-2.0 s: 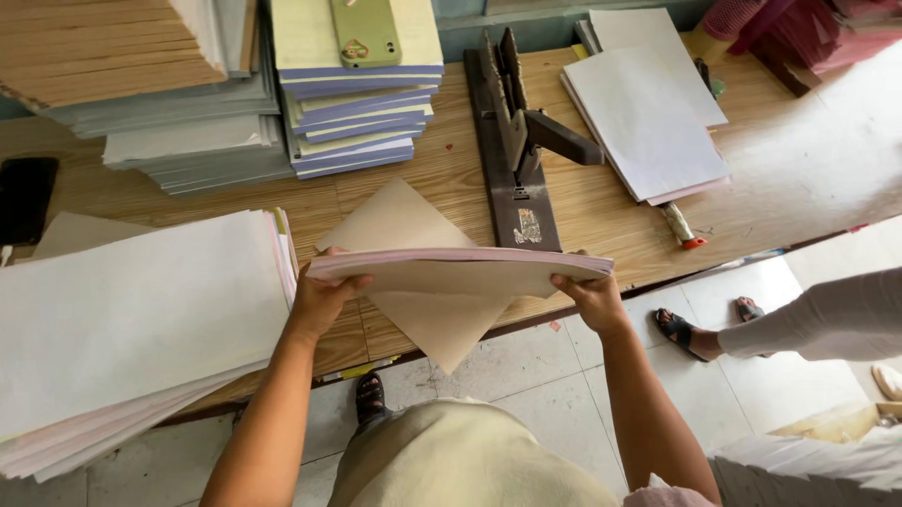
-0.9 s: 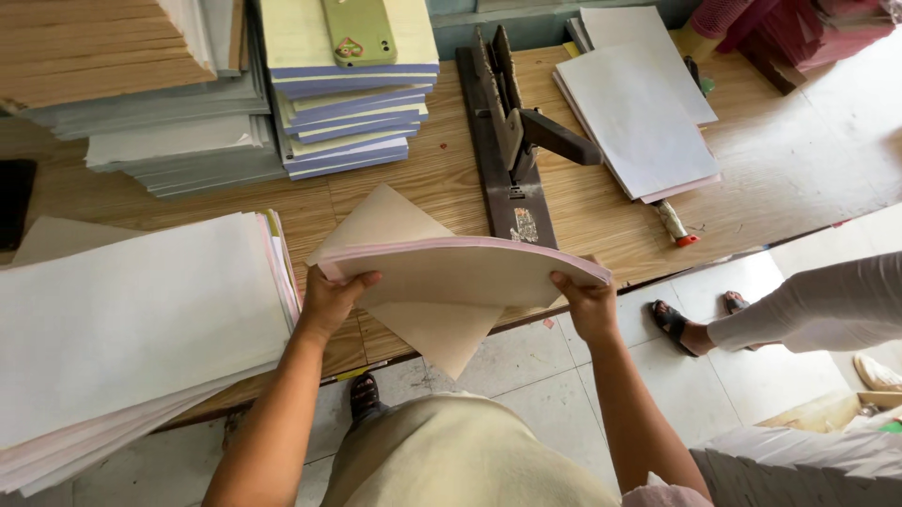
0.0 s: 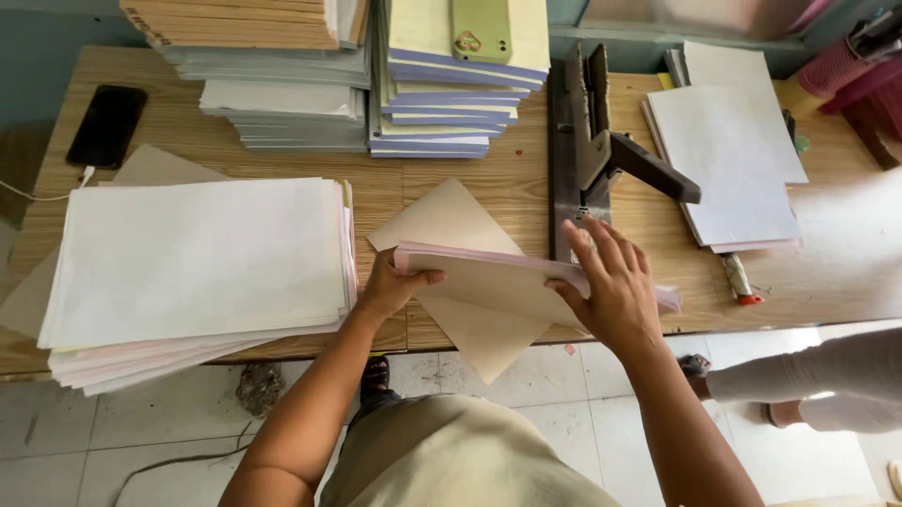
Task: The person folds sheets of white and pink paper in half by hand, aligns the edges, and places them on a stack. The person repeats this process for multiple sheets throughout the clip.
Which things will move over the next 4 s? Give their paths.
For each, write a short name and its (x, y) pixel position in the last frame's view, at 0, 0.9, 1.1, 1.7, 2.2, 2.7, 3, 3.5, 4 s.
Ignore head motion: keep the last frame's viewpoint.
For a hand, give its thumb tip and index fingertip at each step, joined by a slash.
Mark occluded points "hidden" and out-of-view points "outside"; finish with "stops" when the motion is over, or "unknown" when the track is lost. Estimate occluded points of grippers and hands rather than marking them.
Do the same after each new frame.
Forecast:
bundle of white and pink paper with brown backing: (514, 283) (507, 206) (530, 208) (521, 212) (517, 249) (508, 265) (506, 255) (523, 247) (519, 246)
left hand: (448, 279)/(439, 257) (464, 226)/(452, 213) (469, 228)/(454, 216) (464, 243)/(450, 233) (469, 271)/(455, 261) (466, 263)/(463, 249) (473, 248)/(463, 243) (473, 244)/(464, 240) (479, 256)/(470, 245)
right hand: (549, 288)/(562, 228) (568, 242)/(569, 238) (568, 249)/(567, 245) (555, 263)/(554, 262) (528, 278)/(535, 268) (523, 276)/(536, 261) (549, 250)/(555, 241) (574, 249)/(566, 247) (548, 263)/(557, 249)

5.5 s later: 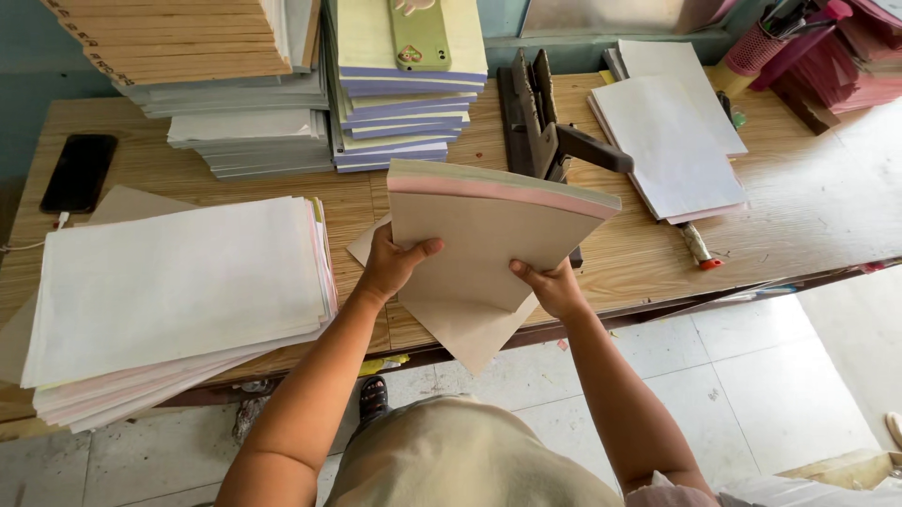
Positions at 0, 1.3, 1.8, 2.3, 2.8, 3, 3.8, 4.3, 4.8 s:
bundle of white and pink paper with brown backing: (482, 237) (484, 215) (538, 178) (531, 275) (524, 280) (518, 282) (516, 294) (523, 269) (533, 247)
left hand: (450, 246)/(437, 235) (452, 226)/(441, 213) (507, 187)/(500, 166) (478, 198)/(480, 201) (472, 307)/(448, 324) (466, 318)/(443, 323) (466, 323)/(444, 311) (471, 286)/(454, 270) (477, 260)/(452, 262)
right hand: (504, 260)/(505, 248) (510, 246)/(513, 238) (610, 219)/(608, 205) (555, 296)/(545, 283) (534, 307)/(525, 293) (531, 314)/(520, 302) (621, 321)/(626, 318) (610, 298)/(607, 301) (618, 275)/(615, 282)

